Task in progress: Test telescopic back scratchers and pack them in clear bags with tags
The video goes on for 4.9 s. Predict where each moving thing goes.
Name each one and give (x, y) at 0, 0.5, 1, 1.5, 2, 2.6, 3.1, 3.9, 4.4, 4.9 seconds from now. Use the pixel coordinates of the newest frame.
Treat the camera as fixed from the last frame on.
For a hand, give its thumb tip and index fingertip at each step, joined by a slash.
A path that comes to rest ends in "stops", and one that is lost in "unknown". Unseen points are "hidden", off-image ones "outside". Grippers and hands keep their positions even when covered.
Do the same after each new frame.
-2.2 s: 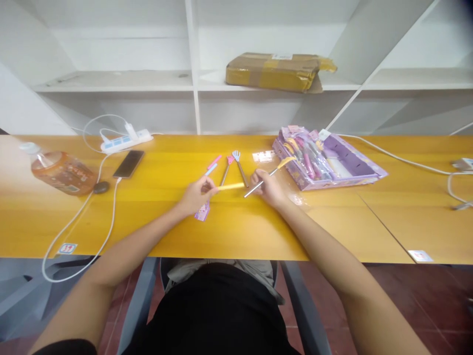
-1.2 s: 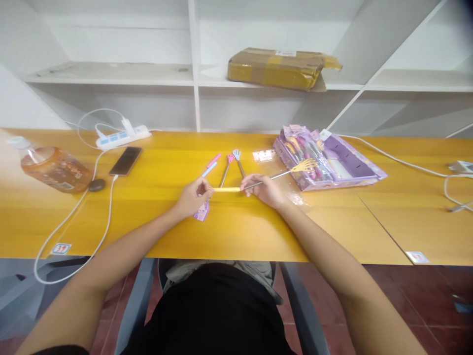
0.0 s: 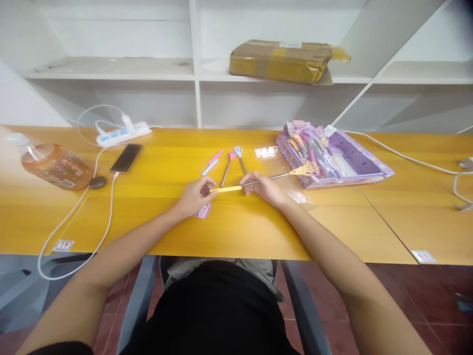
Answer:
yellow telescopic back scratcher: (276, 177) (268, 181) (264, 183) (263, 188) (263, 189) (256, 185) (254, 187) stops
yellow handle grip: (225, 189) (223, 197) (222, 198) (223, 199) (223, 201) (217, 195) (219, 200) (214, 196) stops
left hand: (217, 193)/(215, 189) (222, 201)/(230, 198) (222, 201)/(231, 197) (224, 203)/(232, 198) (225, 203)/(231, 199) (222, 195)/(226, 192) (224, 203)/(227, 200) (222, 198)/(224, 196) stops
right hand: (254, 171)/(242, 184) (253, 175)/(236, 194) (248, 180)/(239, 197) (241, 189)/(235, 203) (241, 190)/(236, 203) (265, 165)/(249, 188) (265, 164)/(258, 183) (271, 162)/(254, 184) (270, 164)/(249, 188) (269, 165)/(247, 190)

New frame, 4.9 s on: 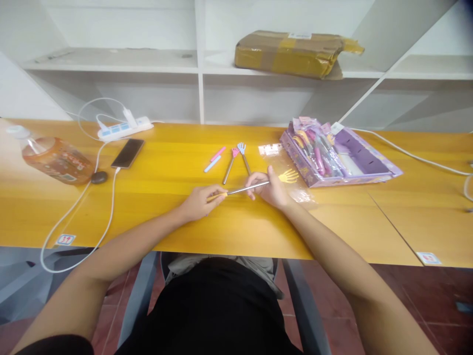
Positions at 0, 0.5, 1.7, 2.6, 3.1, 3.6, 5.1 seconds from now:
yellow telescopic back scratcher: (255, 185) (255, 180) (241, 185) (237, 190) (247, 192) (248, 255) (264, 241)
yellow handle grip: (217, 195) (218, 192) (213, 193) (216, 196) (224, 196) (229, 249) hidden
left hand: (225, 197)/(226, 195) (225, 193)/(226, 190) (220, 193)/(220, 192) (224, 197)/(224, 198) (232, 198)/(233, 196) (228, 252)/(221, 253) (157, 216)/(160, 221)
right hand: (274, 162)/(250, 187) (280, 156)/(258, 177) (256, 169)/(254, 174) (249, 177)/(242, 178) (261, 183)/(257, 174) (269, 263)/(266, 257) (403, 266)/(413, 267)

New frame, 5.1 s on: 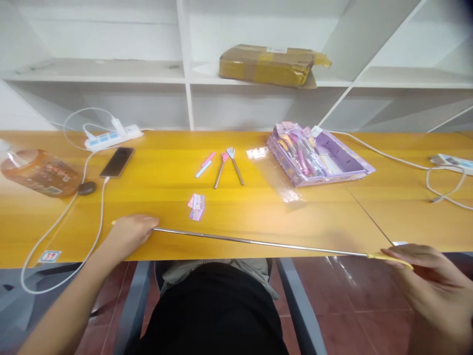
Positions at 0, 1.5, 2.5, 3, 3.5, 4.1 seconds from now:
yellow telescopic back scratcher: (255, 243) (247, 246) (256, 249) (256, 243) (259, 244) (249, 258)
yellow handle grip: hidden (222, 246) (231, 249) (147, 237) (143, 238) (221, 258)
left hand: (149, 224)/(153, 230) (229, 247)/(221, 246) (230, 252)/(219, 255) (145, 239)/(136, 243) (148, 240)/(139, 241) (228, 258)/(220, 257)
right hand: (378, 257)/(386, 256) (280, 241)/(273, 238) (287, 238)/(272, 247) (376, 237)/(375, 251) unknown

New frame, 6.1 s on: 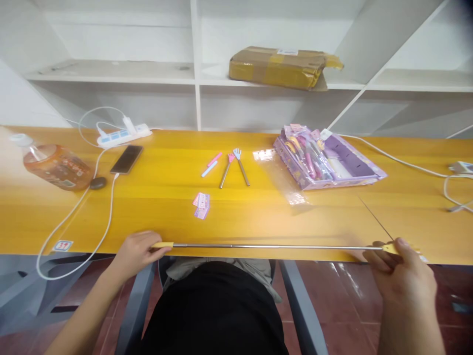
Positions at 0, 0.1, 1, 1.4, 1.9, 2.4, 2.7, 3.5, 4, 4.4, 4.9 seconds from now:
yellow telescopic back scratcher: (277, 248) (279, 253) (248, 262) (256, 240) (260, 233) (234, 217) (233, 215) (242, 221) (242, 224) (238, 220) (249, 242)
yellow handle grip: (163, 245) (160, 254) (230, 266) (237, 248) (237, 242) (224, 227) (223, 225) (231, 230) (230, 232) (228, 229) (234, 247)
clear plastic bag: (282, 179) (282, 179) (282, 179) (282, 179) (282, 179) (282, 179) (283, 186) (242, 250) (251, 228) (251, 231) (244, 233)
left hand: (170, 246)/(156, 252) (168, 253)/(159, 255) (226, 262)/(230, 277) (234, 248)/(237, 262) (227, 239)/(230, 235) (225, 231)/(228, 232) (225, 230)/(228, 228) (235, 253)/(240, 249) (235, 243)/(228, 258) (233, 249)/(231, 253) (226, 271)/(225, 276)

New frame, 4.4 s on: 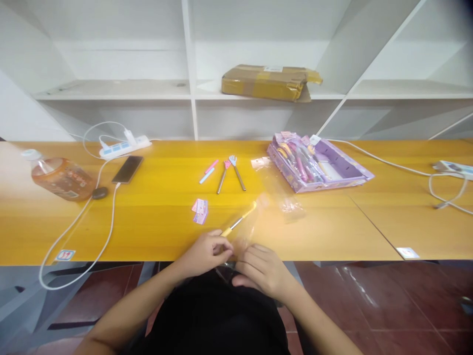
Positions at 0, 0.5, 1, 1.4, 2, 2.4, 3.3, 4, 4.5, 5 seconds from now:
yellow telescopic back scratcher: (236, 224) (247, 245) (247, 240) (346, 251) (251, 256) (252, 255) (249, 252) (236, 262) (242, 257) (243, 257)
yellow handle grip: (226, 233) (232, 250) (231, 248) (299, 257) hidden hidden hidden (279, 258) (288, 260) (290, 260)
clear plastic bag: (247, 233) (241, 235) (239, 243) (221, 269) (227, 247) (227, 237) (219, 230) (217, 233) (212, 233) (212, 233)
left hand: (232, 252)/(230, 256) (226, 274)/(225, 278) (220, 271)/(220, 272) (234, 261)/(230, 267) (228, 263)/(222, 262) (233, 268)/(236, 253) (226, 244)/(225, 245) (224, 237)/(218, 238) (228, 246)/(227, 248) (227, 247)/(227, 246)
right hand: (235, 278)/(236, 274) (240, 254)/(233, 243) (257, 237)/(246, 233) (378, 244)/(341, 242) (239, 260)/(237, 237) (242, 254)/(238, 258) (249, 261)/(245, 263) (246, 265)/(226, 256) (239, 257)/(236, 256) (242, 255)/(245, 265)

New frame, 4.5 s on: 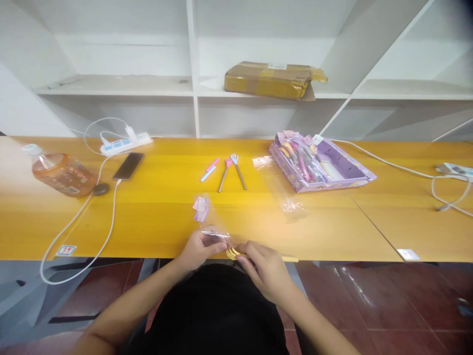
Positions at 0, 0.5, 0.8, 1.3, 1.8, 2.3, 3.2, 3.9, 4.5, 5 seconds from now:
yellow telescopic back scratcher: (242, 255) (244, 255) (244, 256) (253, 254) (252, 255) (235, 239) (223, 238) (231, 236) (229, 234) (218, 236)
yellow handle grip: (289, 259) (291, 259) (290, 260) (292, 262) (288, 267) (248, 248) (237, 247) (251, 246) (250, 245) (233, 250)
clear plastic bag: (214, 231) (214, 231) (214, 231) (213, 228) (216, 230) (204, 212) (201, 219) (198, 219) (200, 212) (196, 211)
left hand: (228, 244)/(227, 246) (228, 245)/(227, 244) (230, 252)/(229, 247) (226, 237)/(227, 240) (234, 252)/(235, 247) (214, 225)/(215, 224) (215, 228)/(217, 229) (201, 217)/(207, 212) (201, 215)/(204, 213) (191, 212)/(199, 210)
right hand: (239, 256)/(236, 254) (243, 254)/(245, 263) (240, 256)/(242, 260) (247, 251)/(248, 256) (242, 249)/(244, 239) (245, 248)/(245, 257) (241, 254)/(242, 266) (252, 249)/(245, 251) (248, 246)/(242, 247) (235, 254)/(230, 252)

